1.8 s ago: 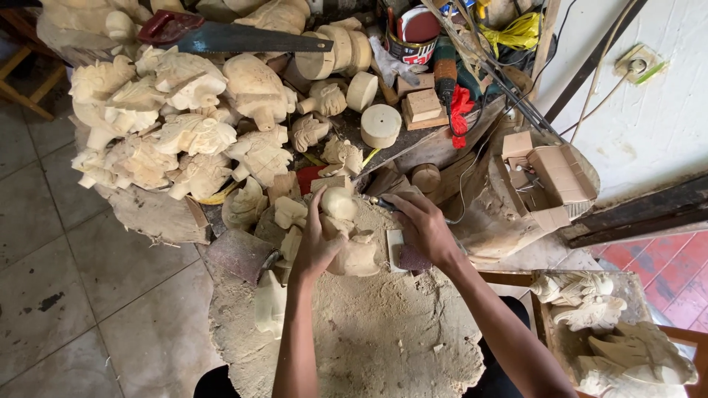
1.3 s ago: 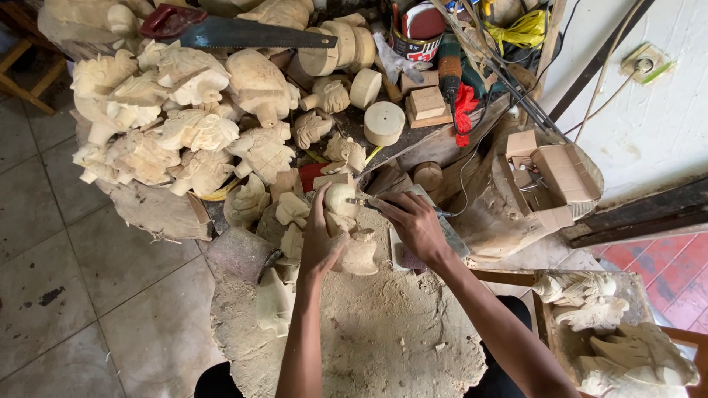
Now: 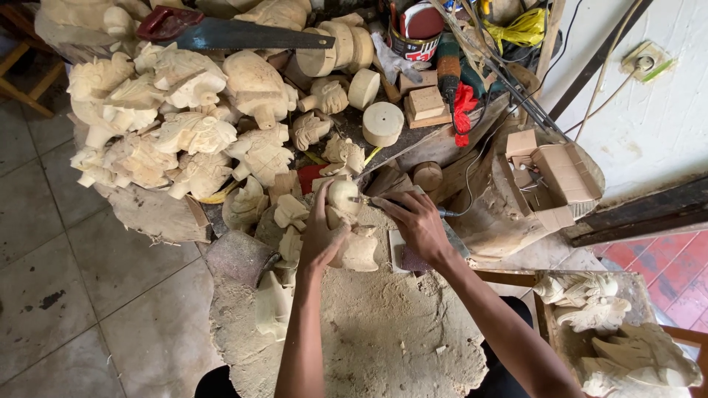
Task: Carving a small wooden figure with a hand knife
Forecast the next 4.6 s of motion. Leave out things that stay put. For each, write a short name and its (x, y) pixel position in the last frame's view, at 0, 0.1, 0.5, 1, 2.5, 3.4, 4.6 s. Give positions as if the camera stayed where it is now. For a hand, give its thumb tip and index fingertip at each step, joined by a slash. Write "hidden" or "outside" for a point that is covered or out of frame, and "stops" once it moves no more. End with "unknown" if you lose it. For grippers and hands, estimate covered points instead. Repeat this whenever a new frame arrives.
left hand: (349, 223)/(334, 175) (350, 223)/(339, 175) (350, 228)/(345, 179) (366, 221)/(351, 181) (361, 220)/(349, 180) (363, 224)/(352, 180) (359, 226)/(348, 183)
right hand: (386, 210)/(379, 205) (391, 210)/(381, 200) (400, 209)/(389, 198) (388, 207)/(376, 200) stops

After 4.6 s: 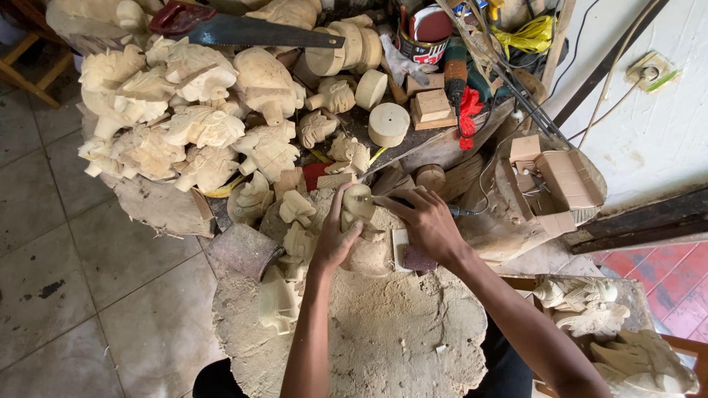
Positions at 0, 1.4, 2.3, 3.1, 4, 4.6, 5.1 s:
corded pen-shaped rotary carving tool: (407, 205) (416, 200) (410, 211) (402, 220) (410, 218) stops

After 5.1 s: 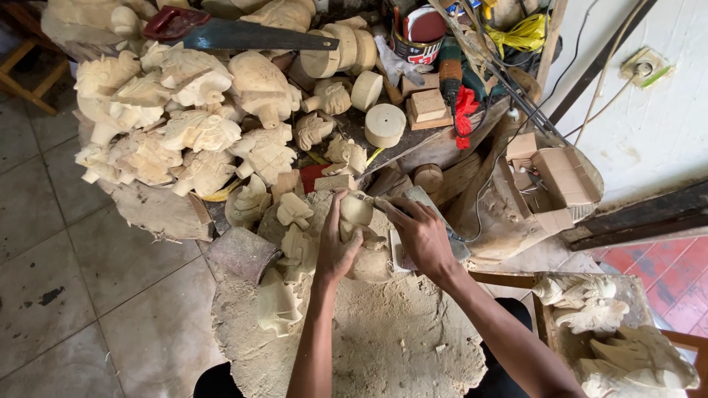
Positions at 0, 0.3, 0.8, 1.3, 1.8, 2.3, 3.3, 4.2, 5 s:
small wooden figure with rounded head: (365, 235) (362, 237) (344, 242) (362, 242) (360, 242) (360, 242) (365, 245) stops
left hand: (361, 232)/(346, 189) (359, 231)/(345, 190) (361, 220)/(328, 191) (353, 223)/(340, 193) (346, 226)/(336, 201) (359, 223)/(349, 197) (366, 227)/(347, 201) (370, 231)/(344, 202) (373, 230)/(346, 202)

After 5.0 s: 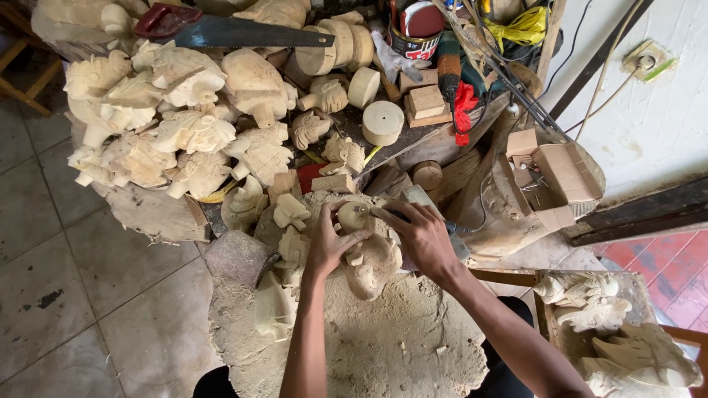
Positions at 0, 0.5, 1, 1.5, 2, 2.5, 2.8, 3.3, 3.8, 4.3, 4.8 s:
small wooden figure with rounded head: (367, 248) (364, 251) (365, 252) (364, 249) (363, 249) (358, 234) (353, 235) stops
corded pen-shaped rotary carving tool: (404, 218) (405, 230) (407, 230) (404, 229) (404, 234) (408, 236) (405, 236) (403, 238) (405, 239) (399, 242) (394, 241)
right hand: (392, 219)/(377, 214) (390, 229)/(379, 222) (390, 227)/(377, 217) (388, 229)/(375, 222) (388, 235)/(376, 231) (395, 238)/(384, 232) (393, 237)/(381, 229) (389, 237)/(376, 229) (392, 239)/(377, 235) (387, 241)/(375, 232) (380, 240)/(367, 230)

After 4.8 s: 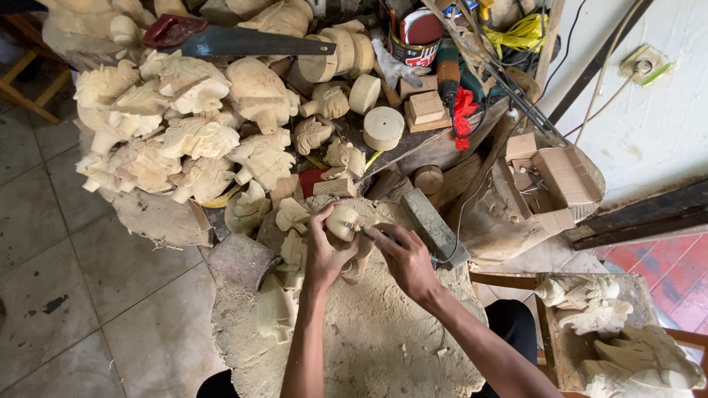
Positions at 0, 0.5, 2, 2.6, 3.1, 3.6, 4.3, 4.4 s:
corded pen-shaped rotary carving tool: (394, 243) (401, 237) (413, 234) (409, 229) (409, 229) (411, 225) (406, 222) (405, 220)
left hand: (359, 237)/(331, 209) (360, 241)/(333, 210) (379, 253)/(354, 214) (376, 254)/(353, 217) (376, 254)/(350, 218) (378, 244)/(350, 217) (376, 221)/(340, 197) (380, 220)/(340, 192)
right hand: (379, 243)/(367, 233) (383, 234)/(374, 224) (398, 232)/(386, 230) (391, 230)/(382, 231) (389, 234)/(380, 234) (394, 226)/(383, 224) (391, 226)/(381, 221) (389, 222)/(379, 218)

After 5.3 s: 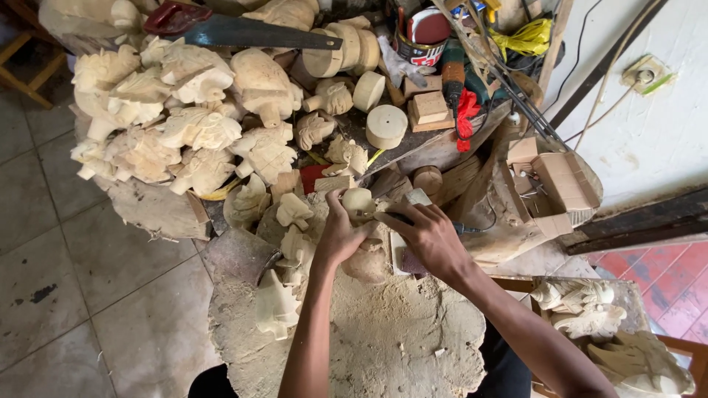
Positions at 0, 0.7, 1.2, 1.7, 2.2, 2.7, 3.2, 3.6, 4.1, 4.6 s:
small wooden figure with rounded head: (365, 233) (370, 231) (374, 236) (373, 238) (363, 241) (360, 246) (356, 248) (357, 248) (362, 243) (370, 237)
left hand: (383, 227)/(349, 193) (387, 227)/(353, 195) (386, 231)/(352, 201) (387, 235)/(353, 202) (384, 239)/(352, 204) (378, 245)/(349, 204) (373, 248)/(346, 208) (375, 245)/(346, 207) (374, 237)/(344, 199) (381, 235)/(350, 202)
right hand: (393, 222)/(383, 222) (398, 217)/(383, 212) (402, 221)/(388, 217) (407, 224)/(394, 215) (407, 228)/(392, 223) (409, 229)/(395, 217) (402, 227)/(395, 218) (398, 229)/(387, 222) (407, 224)/(395, 219) (406, 224)/(394, 217)

